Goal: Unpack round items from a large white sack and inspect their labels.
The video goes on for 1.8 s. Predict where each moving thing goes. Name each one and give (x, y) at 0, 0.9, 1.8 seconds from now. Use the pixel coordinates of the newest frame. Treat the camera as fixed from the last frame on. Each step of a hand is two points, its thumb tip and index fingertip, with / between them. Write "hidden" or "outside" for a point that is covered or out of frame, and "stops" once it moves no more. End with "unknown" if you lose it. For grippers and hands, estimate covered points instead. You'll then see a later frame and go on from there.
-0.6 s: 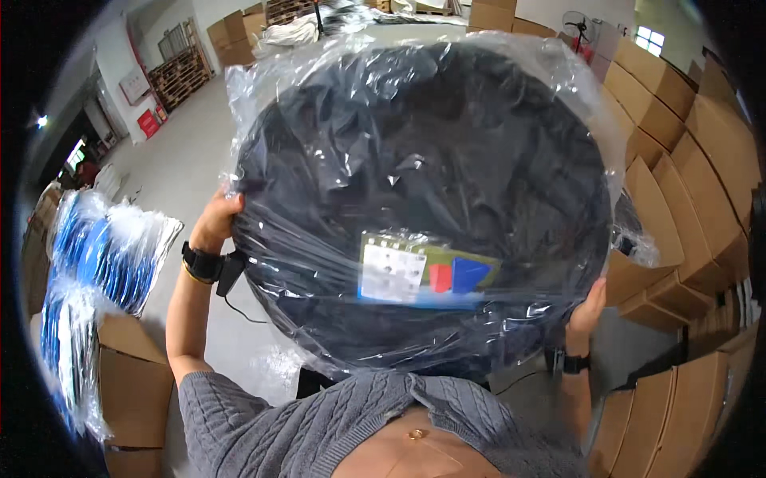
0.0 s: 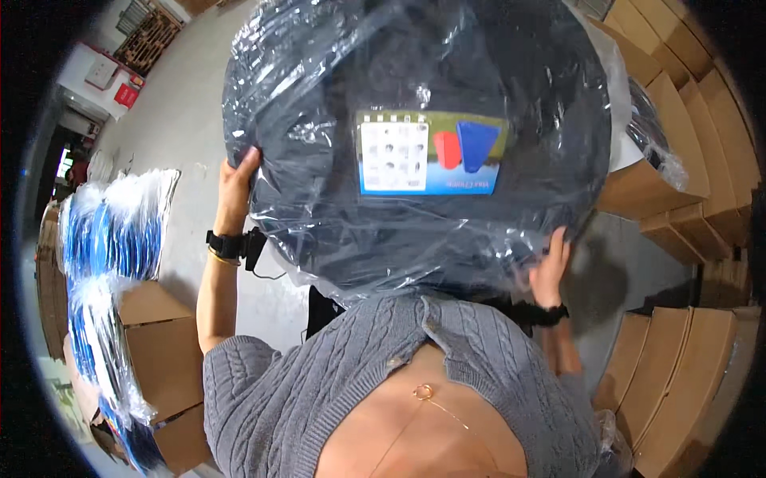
round black labeled item in plastic: (416, 125) (649, 129) (649, 129)
round black labeled item: hidden (393, 102) (429, 83)
clear plastic bag: hidden (378, 84) (427, 98)
left hand: (251, 149)/(257, 142) (302, 162)/(317, 178) (279, 147)/(267, 129)
right hand: (570, 235)/(559, 225) (545, 39)/(531, 46) (602, 144)/(595, 140)

